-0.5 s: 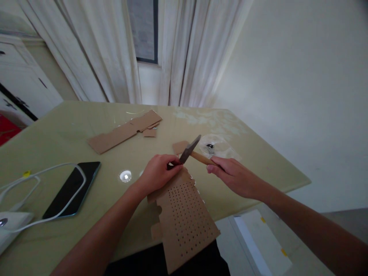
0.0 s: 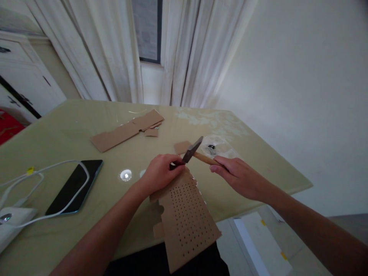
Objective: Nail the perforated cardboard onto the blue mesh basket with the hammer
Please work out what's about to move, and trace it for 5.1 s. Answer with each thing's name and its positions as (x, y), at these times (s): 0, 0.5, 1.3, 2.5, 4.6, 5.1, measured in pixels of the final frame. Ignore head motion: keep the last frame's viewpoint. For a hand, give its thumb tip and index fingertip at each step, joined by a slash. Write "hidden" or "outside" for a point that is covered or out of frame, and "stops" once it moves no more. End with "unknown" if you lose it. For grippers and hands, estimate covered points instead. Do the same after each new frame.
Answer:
wooden-handled hammer: (205, 158) (206, 158) (207, 148) (224, 128) (190, 158) (191, 159)
perforated cardboard with red back: (185, 215) (186, 215) (185, 214) (180, 198) (179, 201) (180, 202)
left hand: (183, 166)/(185, 166) (188, 171)/(182, 167) (182, 158)/(180, 152) (165, 164)/(177, 167) (162, 162)/(172, 174) (161, 162)/(170, 176)
right hand: (209, 165)/(217, 174) (207, 166)/(216, 175) (206, 155)/(213, 165) (214, 130)/(215, 143) (189, 165)/(196, 165) (190, 166)/(198, 169)

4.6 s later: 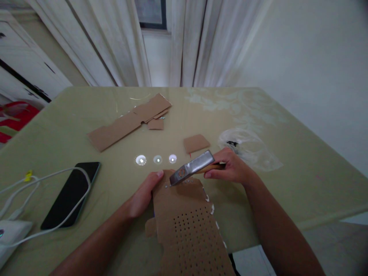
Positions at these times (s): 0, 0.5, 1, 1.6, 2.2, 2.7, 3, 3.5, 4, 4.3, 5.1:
wooden-handled hammer: (204, 166) (205, 166) (204, 167) (205, 142) (209, 145) (209, 144) (209, 143) (211, 146) (208, 148) (212, 151) (212, 151)
perforated cardboard with red back: (189, 226) (189, 227) (188, 226) (187, 227) (187, 228) (185, 224) (183, 211) (182, 202) (185, 205) (185, 207) (181, 210)
left hand: (166, 170)/(179, 184) (165, 170)/(176, 187) (165, 169)/(179, 182) (165, 168)/(185, 177) (169, 176)/(182, 179) (167, 171)/(170, 178) (160, 161)/(160, 170) (155, 155)/(155, 169) (155, 155)/(167, 154) (156, 155)/(167, 157) (152, 155)/(164, 160)
right hand: (202, 176)/(213, 174) (203, 176)/(214, 178) (203, 177)/(219, 176) (203, 144)/(209, 154) (205, 144)/(214, 149) (205, 143)/(214, 148) (206, 143)/(214, 148) (210, 148)/(216, 153) (210, 150)/(215, 154) (199, 151)/(201, 162) (189, 170)/(192, 173)

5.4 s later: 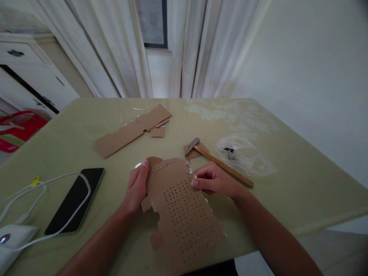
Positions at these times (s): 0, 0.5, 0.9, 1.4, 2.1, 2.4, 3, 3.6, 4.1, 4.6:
perforated cardboard with red back: (181, 209) (185, 206) (207, 200) (235, 156) (232, 153) (228, 153) (226, 152) (189, 179) (180, 185) (179, 186)
blue mesh basket: hidden hidden (162, 188) (171, 183) (176, 189) (176, 190) (177, 190) (163, 203) stops
left hand: (147, 159)/(152, 168) (140, 159)/(157, 167) (128, 157)/(160, 164) (151, 159)/(169, 164) (163, 164)/(174, 168) (163, 165)/(173, 169) (162, 165)/(173, 169) (154, 163)/(152, 149) (154, 165)/(151, 160) (152, 165)/(150, 160)
right hand: (189, 184)/(198, 192) (193, 186)/(201, 191) (209, 173)/(203, 175) (211, 155)/(214, 166) (223, 150)/(204, 163) (218, 150)/(197, 160) (212, 151)/(195, 158) (200, 169)/(192, 167) (182, 175)/(183, 172) (160, 159)/(171, 145)

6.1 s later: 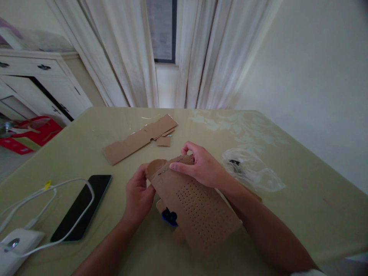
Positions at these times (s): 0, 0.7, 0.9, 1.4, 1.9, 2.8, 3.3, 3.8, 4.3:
perforated cardboard with red back: (191, 202) (203, 215) (203, 218) (206, 206) (201, 207) (189, 220) (193, 216) (194, 222) (193, 224)
small metal nail: hidden (165, 179) (153, 198) (145, 168) stops
small metal nail: hidden hidden hidden hidden hidden hidden (163, 177) (164, 179) (155, 185)
left hand: (163, 175)/(158, 166) (159, 182)/(162, 184) (153, 189)/(156, 195) (146, 167)/(145, 171) (149, 166)/(148, 163) (160, 181)/(161, 184) (152, 171)/(153, 160) (161, 178)/(164, 177) (154, 183)/(157, 184)
right hand: (169, 167)/(184, 158) (177, 171)/(181, 165) (176, 172)/(178, 165) (184, 162)/(185, 158) (181, 162)/(184, 157) (166, 178)/(177, 168) (170, 171)/(180, 167) (172, 173)/(179, 168) (170, 178)/(177, 173)

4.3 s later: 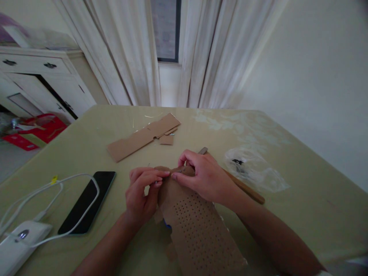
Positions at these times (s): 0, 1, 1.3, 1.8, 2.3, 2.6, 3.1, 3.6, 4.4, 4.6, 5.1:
perforated cardboard with red back: (196, 221) (201, 217) (203, 214) (203, 218) (202, 213) (197, 218) (194, 226) (200, 228) (203, 224) (202, 225) (198, 212)
small metal nail: (159, 182) (145, 165) stops
small metal nail: hidden hidden hidden hidden hidden hidden hidden hidden (172, 181) (170, 182) (139, 155)
left hand: (158, 180)/(161, 181) (143, 163)/(142, 165) (138, 167)/(139, 167) (139, 167)/(140, 166) (141, 166)/(141, 167) (156, 169)/(158, 163) unknown
right hand: (173, 176)/(180, 170) (181, 171)/(192, 161) (184, 171)/(195, 160) (184, 173)/(196, 161) (185, 169)/(197, 159) (177, 175)/(189, 164) (170, 179)/(179, 173) (172, 185)/(181, 176) (175, 175)/(181, 174) (172, 177)/(179, 174) (177, 173)/(185, 170)

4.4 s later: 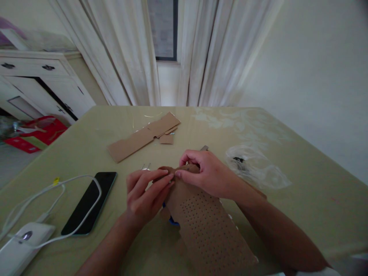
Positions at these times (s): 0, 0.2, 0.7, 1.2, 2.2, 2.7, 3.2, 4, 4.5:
perforated cardboard with red back: (205, 222) (204, 223) (199, 211) (203, 209) (192, 219) (189, 222) (187, 222) (188, 225) (193, 211)
small metal nail: (173, 179) (171, 181) (139, 154) (139, 164) hidden hidden hidden hidden hidden
small metal nail: hidden hidden hidden hidden hidden hidden hidden (156, 186) (138, 156)
left hand: (168, 180)/(171, 177) (166, 181)/(170, 183) (139, 155)/(139, 155) (136, 166)/(138, 167) (157, 178)/(160, 168) unknown
right hand: (176, 174)/(182, 172) (173, 176)/(180, 173) (177, 172)/(186, 168) (185, 165)/(193, 162) (172, 174)/(182, 168) (167, 181)/(176, 174) (167, 178)/(177, 173) (169, 181)/(175, 178) (182, 165)/(189, 163)

